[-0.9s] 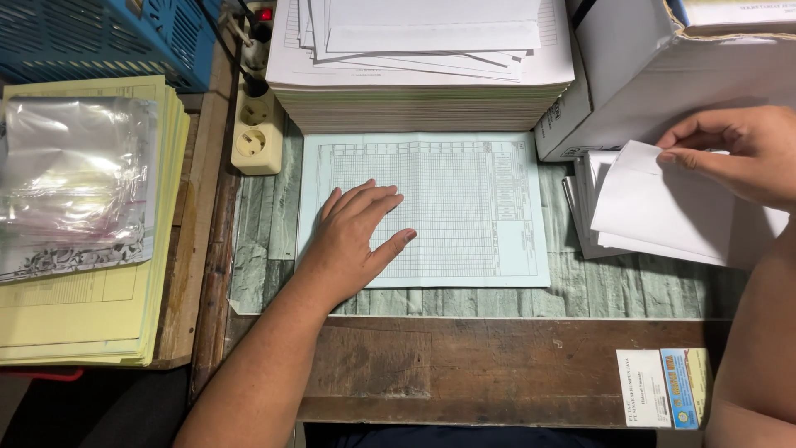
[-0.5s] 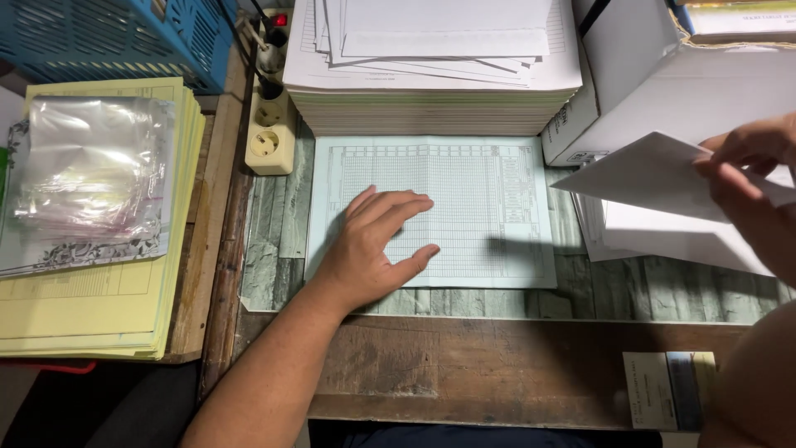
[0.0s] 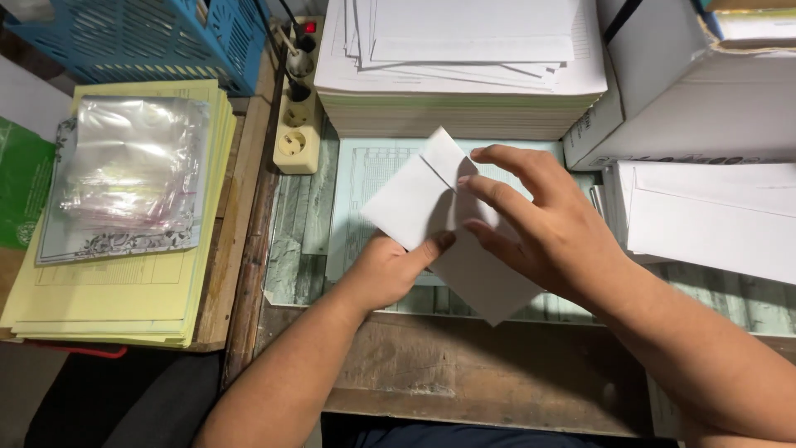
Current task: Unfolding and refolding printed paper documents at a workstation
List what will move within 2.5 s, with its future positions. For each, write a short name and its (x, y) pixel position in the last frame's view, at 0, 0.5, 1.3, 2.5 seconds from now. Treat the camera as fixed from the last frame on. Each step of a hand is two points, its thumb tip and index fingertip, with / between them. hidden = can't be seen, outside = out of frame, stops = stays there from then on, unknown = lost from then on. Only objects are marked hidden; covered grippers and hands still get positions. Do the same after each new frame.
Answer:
white envelope: (453, 224) (444, 202) (448, 199) (462, 201)
left hand: (446, 236)/(455, 210) (439, 230)/(449, 216) (437, 227)/(443, 208) (421, 208)/(355, 147)
right hand: (469, 218)/(472, 183) (505, 183)/(496, 157) (505, 213)/(491, 191) (579, 122)/(588, 111)

